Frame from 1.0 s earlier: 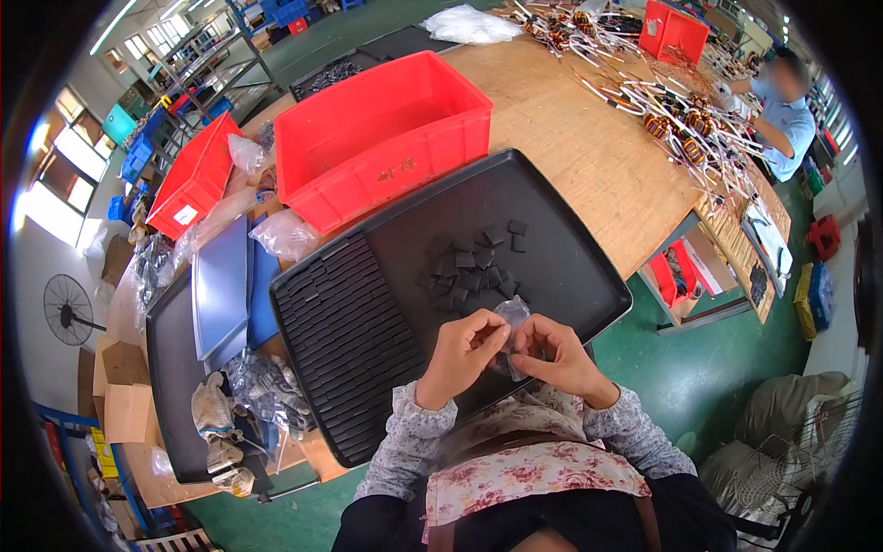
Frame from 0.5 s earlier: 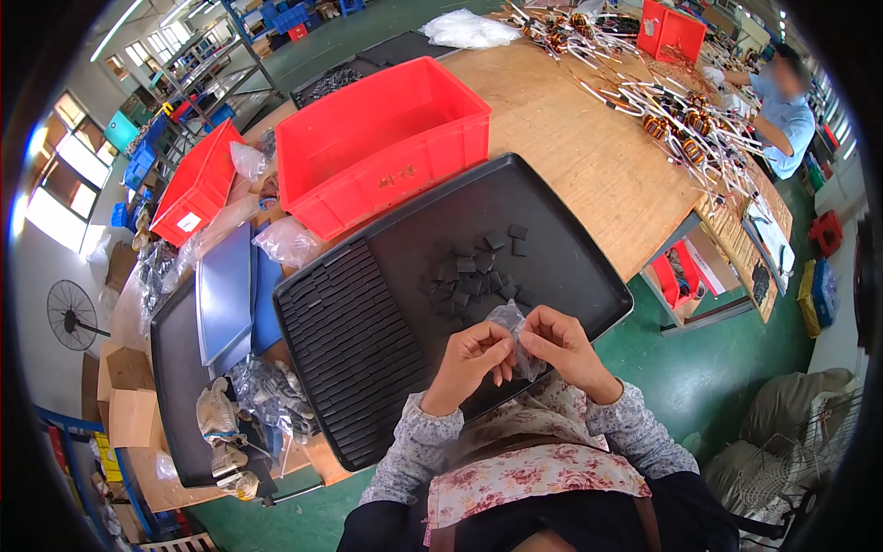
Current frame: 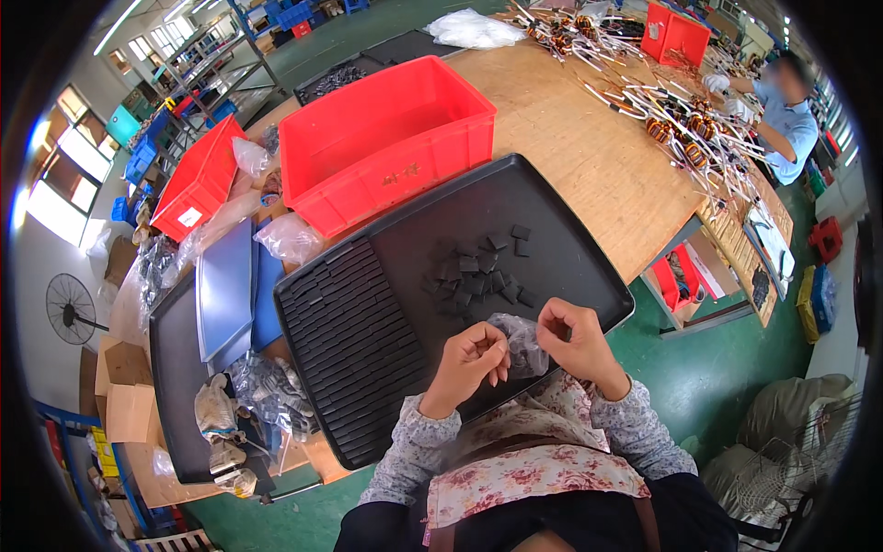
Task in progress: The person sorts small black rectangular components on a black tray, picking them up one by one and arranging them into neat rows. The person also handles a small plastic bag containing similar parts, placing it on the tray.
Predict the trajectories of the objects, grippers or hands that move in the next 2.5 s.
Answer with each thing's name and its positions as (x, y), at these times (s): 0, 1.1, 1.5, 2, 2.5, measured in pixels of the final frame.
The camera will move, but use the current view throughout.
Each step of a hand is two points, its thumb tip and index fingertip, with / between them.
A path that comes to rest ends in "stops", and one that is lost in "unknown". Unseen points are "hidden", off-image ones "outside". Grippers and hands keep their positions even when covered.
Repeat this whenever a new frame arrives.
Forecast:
small clear plastic bag: (519, 345) (517, 348) (521, 345) (528, 335) (577, 273)
left hand: (502, 342)/(504, 349) (508, 349)/(496, 377) (516, 347)/(499, 383) (492, 361)/(476, 392) (499, 326)/(499, 352)
right hand: (538, 329)/(544, 334) (540, 333)/(553, 363) (524, 350)/(536, 375) (568, 316)/(594, 344) (562, 275)/(566, 301)

